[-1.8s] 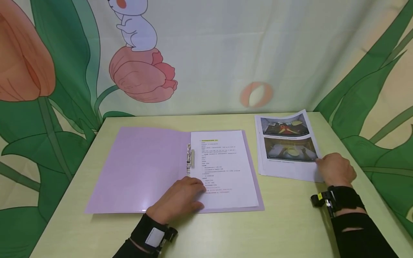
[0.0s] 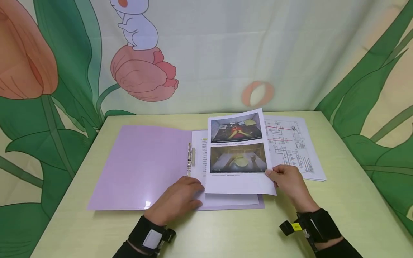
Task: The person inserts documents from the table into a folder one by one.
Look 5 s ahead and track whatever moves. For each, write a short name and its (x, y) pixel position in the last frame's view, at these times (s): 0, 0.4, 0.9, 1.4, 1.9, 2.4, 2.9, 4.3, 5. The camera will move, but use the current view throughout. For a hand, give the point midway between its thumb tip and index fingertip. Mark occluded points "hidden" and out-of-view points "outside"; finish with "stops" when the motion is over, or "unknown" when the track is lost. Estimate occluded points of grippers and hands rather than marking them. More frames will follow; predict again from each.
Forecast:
sheet with two large stacked photos: (238, 150) (230, 158) (222, 161) (222, 163) stops
left hand: (201, 193) (193, 187) stops
right hand: (266, 172) (259, 175) (251, 178) (248, 179) (248, 179) (254, 175) (285, 165) (308, 161) (310, 166)

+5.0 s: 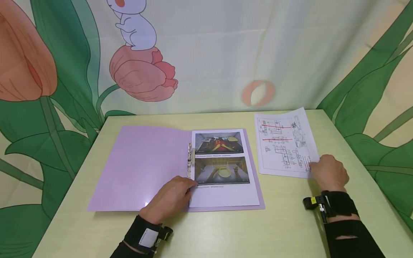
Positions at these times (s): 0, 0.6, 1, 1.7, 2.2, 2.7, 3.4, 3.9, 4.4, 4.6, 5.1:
technical drawing sheet with two near-parallel red lines: (286, 143) (285, 140) (275, 134) (232, 158) (228, 165) (222, 166) stops
right hand: (311, 166) (311, 156) (300, 155) (263, 175) (257, 179) (251, 180) (249, 181) (250, 182) (269, 171) (283, 164) (300, 162)

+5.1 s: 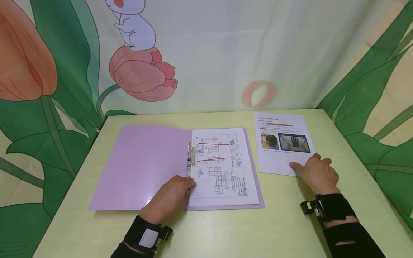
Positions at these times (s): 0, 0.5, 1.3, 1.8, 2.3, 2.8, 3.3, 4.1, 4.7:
instruction sheet with red highlights and two small photos: (286, 143) (286, 143) (287, 144) (288, 142) (270, 143) (251, 145) (231, 162) (229, 164) (222, 165)
right hand: (300, 162) (303, 162) (314, 164) (317, 158) unknown

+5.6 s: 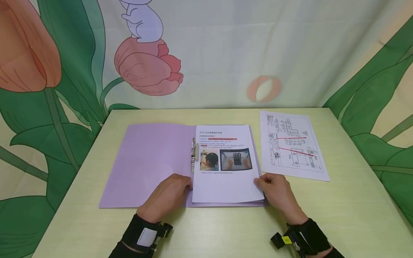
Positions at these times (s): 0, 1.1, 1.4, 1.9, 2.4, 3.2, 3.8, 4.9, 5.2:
technical drawing sheet with two diverging red lines: (292, 144) (292, 144) (292, 144) (292, 144) (292, 144) (293, 143) (292, 143) (287, 134) (293, 127)
left hand: (188, 186) (193, 181) (195, 183) stops
right hand: (253, 180) (263, 175) (280, 166) (303, 162) (306, 163) (313, 165) (318, 166) (309, 154) (314, 150)

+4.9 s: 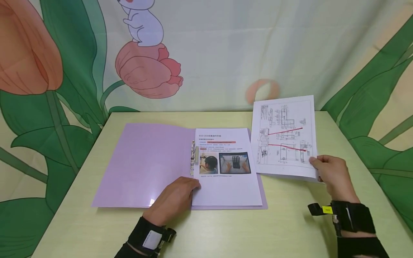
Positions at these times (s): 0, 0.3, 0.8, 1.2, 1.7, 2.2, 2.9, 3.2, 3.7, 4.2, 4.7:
technical drawing sheet with two diverging red lines: (285, 137) (291, 130) (298, 127) (256, 146) (235, 163) (229, 166) (223, 165) stops
left hand: (196, 186) (196, 187) (196, 187) (196, 187) (194, 185) (191, 184) (187, 187) (188, 187) (188, 187) (194, 185) (195, 187)
right hand: (307, 157) (312, 153) (311, 153) (282, 167) (263, 179) (258, 181) (253, 183) (253, 183) (254, 182) (279, 168) (302, 166)

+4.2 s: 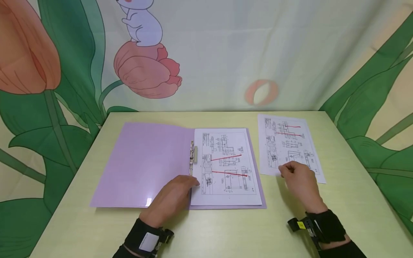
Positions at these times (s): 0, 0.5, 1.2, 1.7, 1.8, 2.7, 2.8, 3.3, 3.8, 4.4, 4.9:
technical drawing sheet with short and long red lines: (290, 148) (290, 148) (290, 147) (287, 146) (288, 146) (293, 131) (287, 130) (252, 152) (233, 164) (229, 165) (225, 165)
right hand: (278, 168) (301, 166) (305, 165) (312, 165) (314, 164) (317, 150) (311, 151) (278, 169) (261, 179) (259, 180) (254, 182)

